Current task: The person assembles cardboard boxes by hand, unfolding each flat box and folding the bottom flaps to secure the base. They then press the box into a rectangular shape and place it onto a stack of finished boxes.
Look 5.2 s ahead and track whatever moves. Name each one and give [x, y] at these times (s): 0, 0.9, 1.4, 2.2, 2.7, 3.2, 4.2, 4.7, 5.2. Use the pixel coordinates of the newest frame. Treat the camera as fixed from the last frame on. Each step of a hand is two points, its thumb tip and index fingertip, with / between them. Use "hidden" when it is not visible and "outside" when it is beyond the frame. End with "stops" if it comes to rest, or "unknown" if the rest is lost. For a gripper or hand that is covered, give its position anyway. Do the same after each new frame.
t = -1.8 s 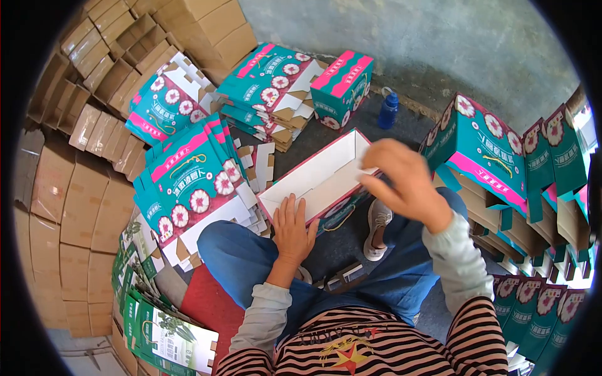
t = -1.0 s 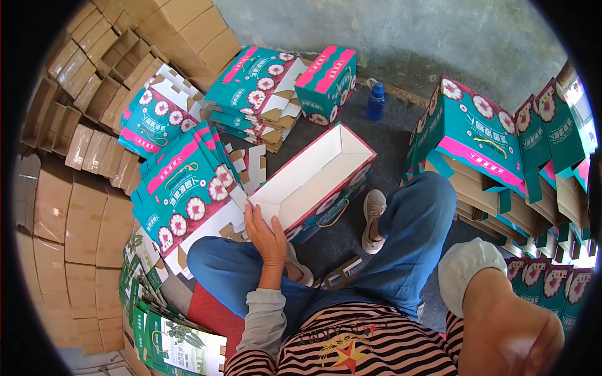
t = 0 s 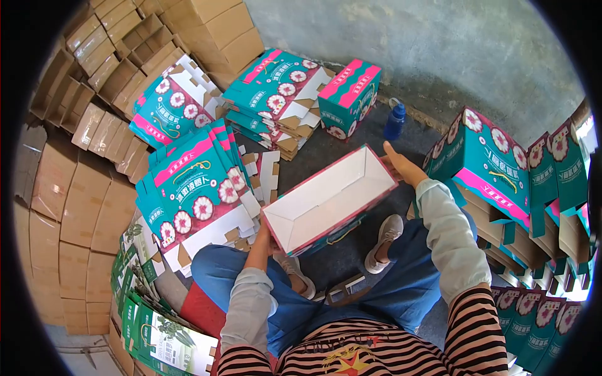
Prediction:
left hand: [263, 210]/[284, 224] [252, 216]/[261, 208] [274, 214]/[278, 210] [298, 219]/[291, 214] [297, 223]/[293, 217] [274, 225]/[266, 208] [282, 212]/[283, 213] [274, 213]/[281, 215] [299, 224]/[298, 224]
right hand: [385, 144]/[376, 165] [402, 150]/[383, 161] [380, 168]/[376, 176] [375, 176]/[380, 178] [374, 161]/[376, 163] [368, 181]/[373, 172] [371, 198]/[366, 174] stops

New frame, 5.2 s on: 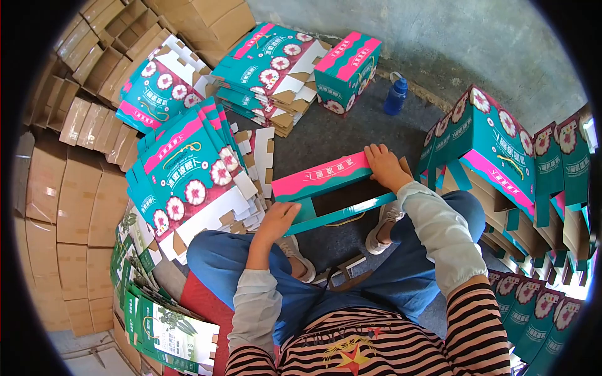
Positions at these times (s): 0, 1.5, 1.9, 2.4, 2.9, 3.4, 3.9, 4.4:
teal and pink cardboard box: [331, 191] [329, 179] [444, 90] [519, 139] stops
stack of teal cardboard boxes: [475, 158] [475, 158] [475, 158] [475, 158] [475, 158] [475, 158] [458, 158] [457, 156]
left hand: [297, 206]/[296, 206] [286, 202]/[281, 204] [391, 149]/[378, 126] [493, 160]/[486, 126] [441, 169]/[443, 140] [291, 210]/[287, 190] [297, 207]/[294, 184] [305, 199]/[306, 177]
right hand: [373, 177]/[368, 148] [374, 165]/[388, 156] [515, 173]/[532, 158] [542, 207]/[550, 208] [512, 235]/[512, 234] [462, 212]/[455, 209] [462, 210]/[454, 208] [457, 204]/[453, 201]

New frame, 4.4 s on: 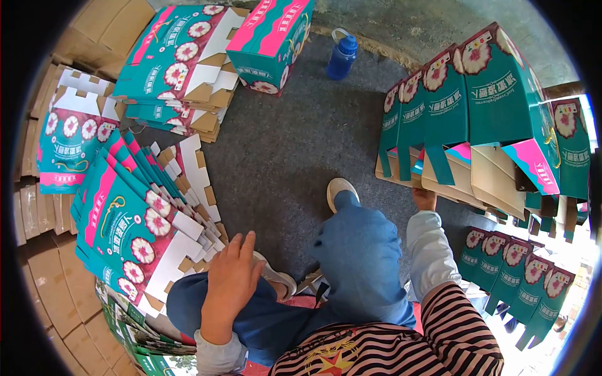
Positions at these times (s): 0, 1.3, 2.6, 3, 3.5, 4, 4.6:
teal and pink cardboard box: [508, 108] [508, 108] [513, 137] [510, 196] [501, 193] [501, 188] [509, 194]
stack of teal cardboard boxes: [428, 122] [430, 116] [422, 138] [413, 177] [408, 181] [405, 181] [419, 210]
left hand: [260, 263]/[250, 233] [272, 263]/[266, 232] unknown
right hand: [434, 178]/[429, 174] [438, 169]/[431, 164] [402, 206]/[403, 204] [387, 244]/[387, 240] [360, 262]/[360, 256] [356, 271]/[354, 265] [345, 265]/[344, 256]

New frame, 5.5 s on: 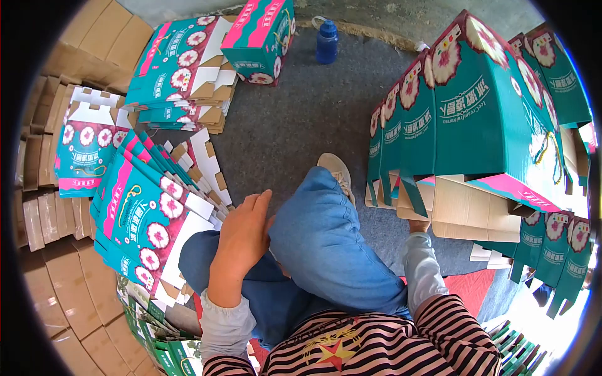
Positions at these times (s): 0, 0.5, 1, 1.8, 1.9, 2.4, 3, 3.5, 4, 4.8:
teal and pink cardboard box: [494, 118] [490, 117] [492, 121] [494, 116] [496, 118] [498, 202] [524, 232] [534, 216] [525, 233] [541, 240]
stack of teal cardboard boxes: [404, 141] [404, 140] [406, 140] [408, 138] [409, 139] [412, 191] [451, 217] [463, 213] [463, 214] [482, 216]
left hand: [271, 220]/[268, 193] [273, 215]/[272, 188] [276, 212]/[272, 186] [273, 218]/[268, 192] [273, 217]/[267, 191] [266, 229]/[264, 202] [263, 226]/[274, 201] [271, 223]/[271, 207] [269, 224]/[267, 205] [276, 219]/[280, 196]
right hand: [414, 200]/[412, 199] [413, 197]/[411, 196] [418, 205]/[415, 204] [435, 205]/[431, 203] [436, 206]/[431, 204] [420, 253]/[415, 251] [451, 275]/[446, 271] [472, 266]/[469, 261] [470, 271]/[466, 265] [441, 208]/[448, 205]

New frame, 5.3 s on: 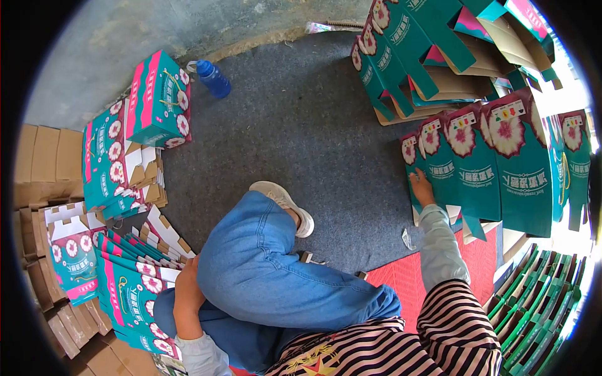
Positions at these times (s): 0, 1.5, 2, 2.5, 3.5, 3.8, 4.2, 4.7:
teal and pink cardboard box: [527, 164] [542, 143] stops
stack of teal cardboard boxes: [451, 169] [480, 160] stops
teal and pink cardboard box: [136, 305] [136, 305] [136, 305] [143, 324] [68, 238] [75, 165] [117, 188] [163, 228]
left hand: [208, 274]/[203, 255] [192, 282]/[176, 262] [200, 330]/[199, 327] [187, 323]/[190, 321] [51, 256]/[59, 253] [50, 196]/[62, 193] [92, 201]/[102, 200] [123, 234]/[133, 218]
right hand: [411, 173]/[416, 167] [330, 239]/[326, 230] [246, 182]/[242, 175] [159, 235]/[159, 212] [87, 260]/[97, 214] [98, 210]/[94, 168] [144, 203]/[150, 187] [178, 190]/[183, 175]

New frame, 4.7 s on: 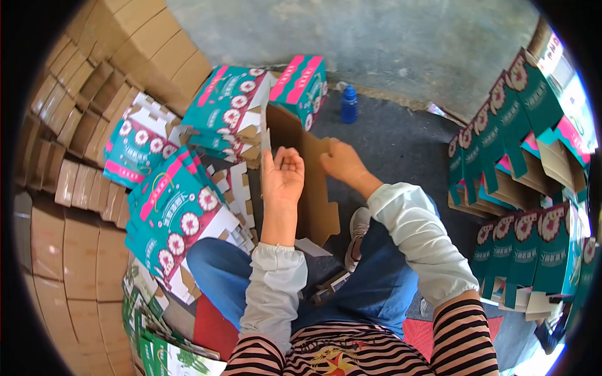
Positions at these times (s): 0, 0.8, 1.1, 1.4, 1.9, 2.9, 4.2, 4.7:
teal and pink cardboard box: [296, 169] [292, 160] [299, 167] [297, 164] [296, 178] [296, 182] [291, 185] [289, 185]
left hand: [268, 149]/[282, 147] [265, 176]/[261, 164] [267, 173]/[263, 147] [249, 210]/[255, 178] [275, 230]/[274, 200] [281, 234]/[274, 210] [264, 215]/[247, 202] [284, 223]/[272, 205]
right hand: [324, 155]/[329, 150] [315, 143]/[316, 145] [312, 145]/[315, 143] [316, 127]/[318, 125] [306, 125]/[306, 120] [301, 121]/[308, 125] [310, 141]/[320, 146] [320, 191]/[309, 175]

